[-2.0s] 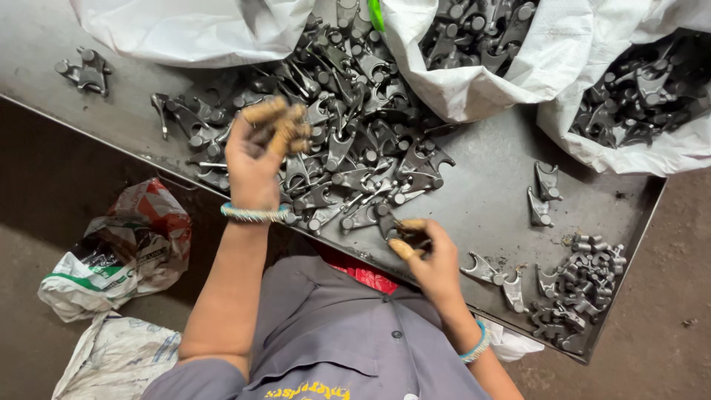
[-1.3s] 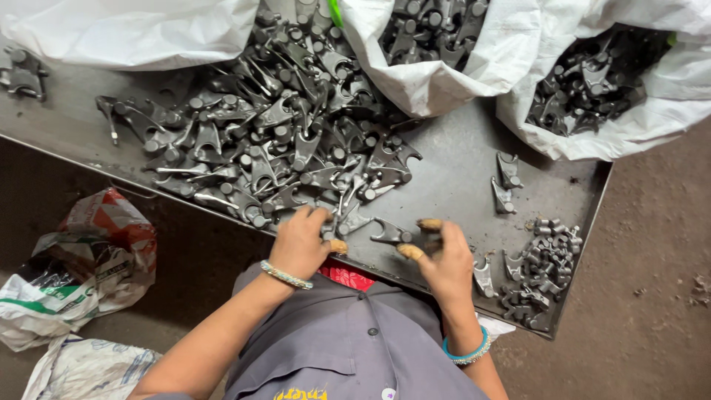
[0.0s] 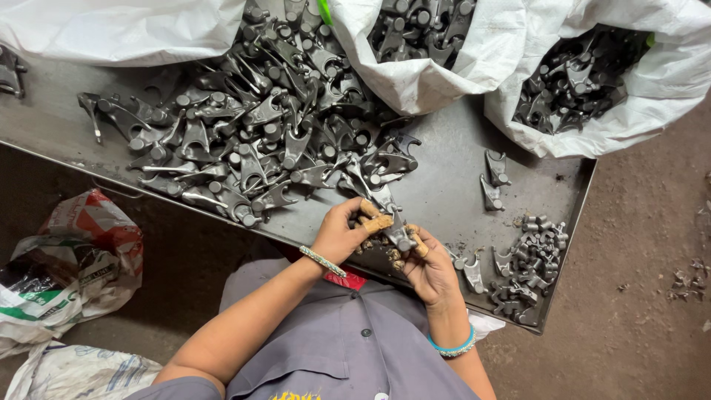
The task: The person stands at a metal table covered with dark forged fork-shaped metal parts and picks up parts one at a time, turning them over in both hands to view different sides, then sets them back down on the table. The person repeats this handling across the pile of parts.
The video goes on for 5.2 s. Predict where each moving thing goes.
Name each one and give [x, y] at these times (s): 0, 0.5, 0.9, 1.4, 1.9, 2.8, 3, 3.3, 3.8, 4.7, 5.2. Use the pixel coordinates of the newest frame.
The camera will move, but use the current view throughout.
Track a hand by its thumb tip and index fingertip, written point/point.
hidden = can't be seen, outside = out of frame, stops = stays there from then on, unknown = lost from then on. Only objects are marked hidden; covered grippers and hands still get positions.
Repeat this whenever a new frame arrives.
forged metal fork: [398, 231] [494, 167] [476, 162] [468, 157] stops
forged metal fork: [381, 198] [381, 198] [381, 198] [383, 199] [404, 224] [390, 230] [390, 237] [359, 229] hidden hidden hidden
forged metal fork: hidden hidden hidden hidden [356, 191] [356, 191] [356, 191] [356, 191] [355, 210] [383, 232] [285, 169]
left hand: [389, 220]/[382, 216] [358, 212]/[356, 205] [360, 221]/[356, 215] [369, 223]/[361, 208] [363, 226]/[355, 210] [375, 235]/[376, 223] [374, 236]/[372, 229] [357, 230]/[353, 225] [307, 166]/[298, 147] [366, 235]/[366, 226] [290, 155]/[287, 153]
right hand: [413, 235]/[404, 222] [488, 175]/[503, 168] [480, 175]/[508, 155] [384, 217]/[405, 187] [404, 238]/[423, 214] [411, 226]/[395, 223] [412, 228]/[395, 225] [392, 234]/[392, 228] [357, 226]/[374, 201] [403, 234]/[390, 228] [390, 218]/[402, 201]

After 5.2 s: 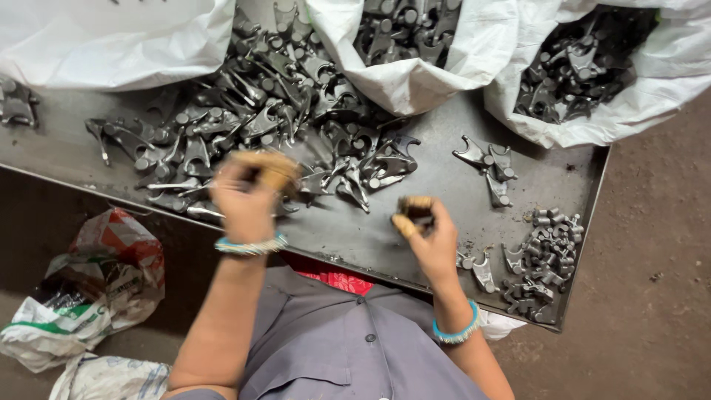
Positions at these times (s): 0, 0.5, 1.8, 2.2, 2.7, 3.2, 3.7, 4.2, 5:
forged metal fork: [355, 187] [396, 188] [347, 217] hidden hidden hidden hidden hidden hidden
forged metal fork: hidden hidden [379, 218] [385, 205] [396, 229] [396, 235] [387, 226] [507, 149] [504, 143]
forged metal fork: hidden hidden [358, 187] [358, 187] [358, 187] [358, 187] [358, 187] [352, 185] [380, 226]
left hand: [289, 164]/[286, 162] [355, 224]/[353, 185] [338, 215]/[332, 211] [296, 167]/[282, 148] [378, 225]/[382, 222] [377, 228]/[373, 228] [368, 214]/[369, 222] [368, 209]/[377, 192] [354, 223]/[365, 218]
right hand: [397, 219]/[407, 201] [399, 204]/[416, 177] [384, 238]/[398, 228] [379, 216]/[387, 194] [421, 233]/[426, 209] [417, 233]/[416, 213] [407, 232]/[402, 222] [505, 148]/[527, 150] [389, 243]/[396, 214]

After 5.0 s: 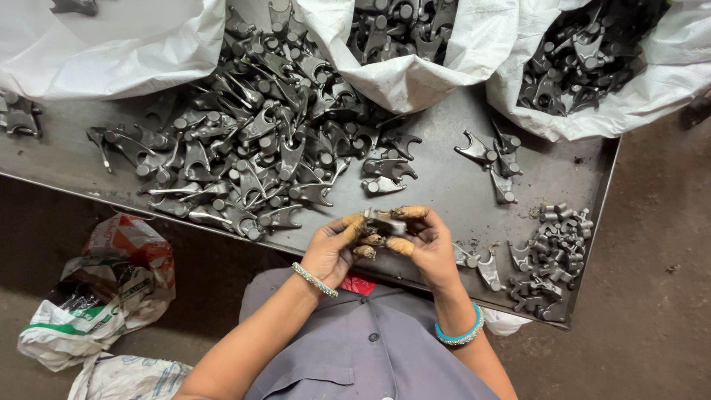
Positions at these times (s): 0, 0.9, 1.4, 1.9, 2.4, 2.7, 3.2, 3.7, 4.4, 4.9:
forged metal fork: [383, 224] [383, 230] [392, 233] [380, 207] [452, 169] [498, 145] [498, 145] [498, 145] [498, 145] hidden
forged metal fork: [382, 186] [382, 186] [382, 186] [382, 186] [382, 186] [388, 193] [390, 229] [416, 227] [399, 222] [501, 151]
forged metal fork: [390, 169] [390, 169] [390, 169] [390, 169] [390, 169] [390, 169] [389, 180] [394, 209] stops
left hand: [357, 223]/[369, 217] [366, 219]/[377, 208] [383, 239]/[385, 215] [375, 217]/[370, 189] [368, 178]/[370, 164] [358, 180]/[363, 164] [384, 195]/[379, 163] [389, 219]/[392, 200] [387, 217]/[387, 221] [387, 213]/[380, 191]
right hand: [392, 242]/[399, 212] [406, 250]/[405, 239] [412, 250]/[411, 237] [393, 221]/[404, 206] [445, 171]/[454, 162] [370, 223]/[381, 206] [402, 245]/[411, 229] [428, 238]/[419, 222] [404, 248]/[428, 225] [496, 166]/[519, 157]

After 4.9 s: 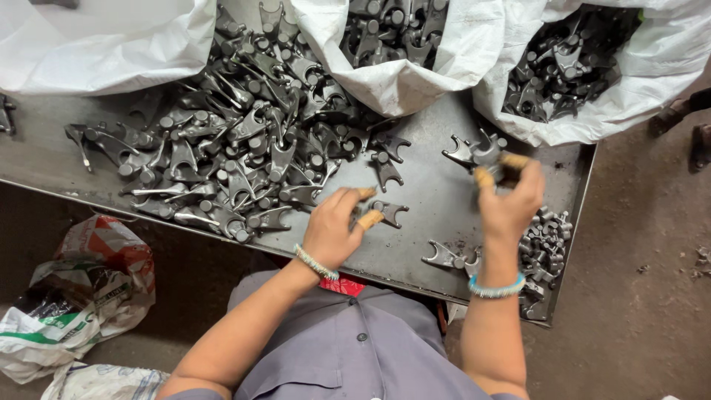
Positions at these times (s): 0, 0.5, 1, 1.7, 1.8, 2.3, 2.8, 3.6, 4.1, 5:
forged metal fork: [386, 212] [377, 214] [409, 237] [384, 230] [384, 231] [353, 226] hidden hidden hidden hidden
forged metal fork: [386, 171] [391, 176] [377, 218] [374, 216] [373, 215] [371, 214] [376, 211] [381, 233] [379, 227] hidden
forged metal fork: [390, 147] [392, 143] [370, 189] [371, 190] [371, 190] [371, 190] [371, 190] [371, 190] [371, 190] [369, 196]
left hand: [376, 215]/[369, 194] [393, 160]/[405, 143] [372, 214]/[376, 199] [360, 214]/[363, 224] [361, 215]/[363, 224] [349, 224]/[340, 217] [267, 151]/[252, 136] [358, 226]/[360, 226] [357, 218]/[360, 224] [289, 172]/[273, 151]
right hand: [481, 170]/[504, 161] [375, 226]/[375, 198] [431, 244]/[440, 219] [404, 240]/[397, 229] [404, 241]/[398, 229] [377, 250]/[387, 226] [372, 218]/[377, 202] [399, 241]/[395, 217] [400, 235]/[394, 229] [366, 209]/[367, 187]

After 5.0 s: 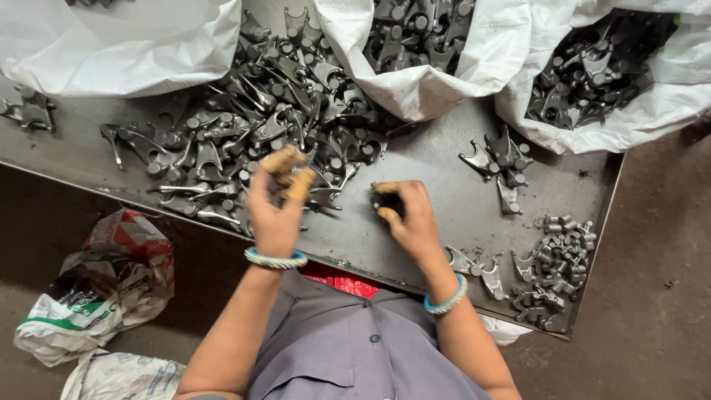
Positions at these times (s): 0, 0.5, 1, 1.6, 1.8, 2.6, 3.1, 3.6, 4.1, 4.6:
forged metal fork: [386, 199] [394, 236] [387, 229] [387, 234] [288, 157] hidden hidden hidden hidden hidden
forged metal fork: hidden hidden hidden hidden hidden [377, 184] [419, 222] [410, 233] [398, 230] [425, 211]
forged metal fork: hidden hidden hidden hidden hidden [288, 226] [349, 226] [378, 218] stops
forged metal fork: hidden hidden hidden hidden hidden hidden [365, 206] [384, 195] stops
left hand: [308, 173]/[294, 152] [375, 226]/[378, 221] [368, 223]/[369, 225] [376, 233]/[365, 226] [298, 154]/[289, 155] [287, 237]/[261, 200] [348, 237]/[331, 207] [370, 207]/[359, 189] [367, 217]/[360, 205] [346, 207]/[336, 197]
right hand: [382, 212]/[384, 190] [416, 243]/[422, 217] [408, 236]/[401, 221] [393, 244]/[390, 228] [375, 234]/[377, 210] [395, 236]/[376, 226] [405, 234]/[431, 214] [433, 239]/[419, 231] [425, 229]/[409, 227] [421, 229]/[447, 202]

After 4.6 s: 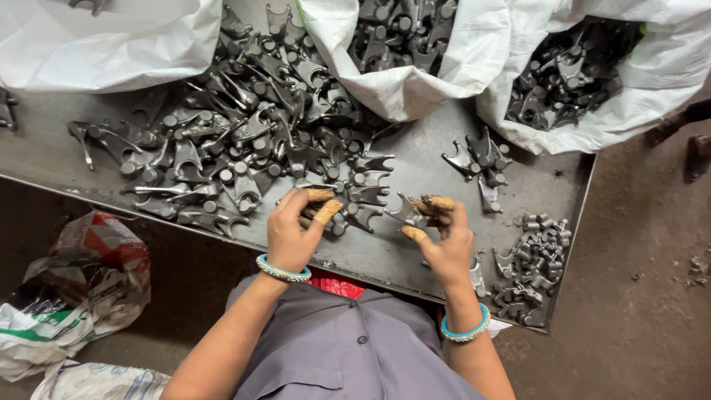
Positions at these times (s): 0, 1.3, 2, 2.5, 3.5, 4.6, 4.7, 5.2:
forged metal fork: [409, 211] [473, 147] [473, 147] [473, 147] hidden hidden hidden hidden
forged metal fork: [361, 217] [394, 239] [378, 229] [373, 231] hidden hidden hidden hidden
forged metal fork: [368, 196] [350, 221] hidden hidden [353, 217] [317, 186] [218, 105] hidden
forged metal fork: [370, 179] [370, 179] [370, 179] [370, 179] [370, 179] [370, 179] [358, 197] [377, 222]
left hand: [331, 207]/[320, 197] [355, 235]/[347, 219] [354, 220]/[357, 224] [359, 229]/[359, 228] [336, 215]/[334, 198] [309, 187]/[303, 181] [233, 143]/[212, 129] [315, 222]/[307, 182]
right hand: [405, 229]/[430, 202] [407, 248]/[422, 219] [399, 239]/[392, 226] [391, 245]/[389, 230] [366, 233]/[364, 214] [375, 224]/[381, 210] [360, 223]/[370, 192] [387, 236]/[400, 225]

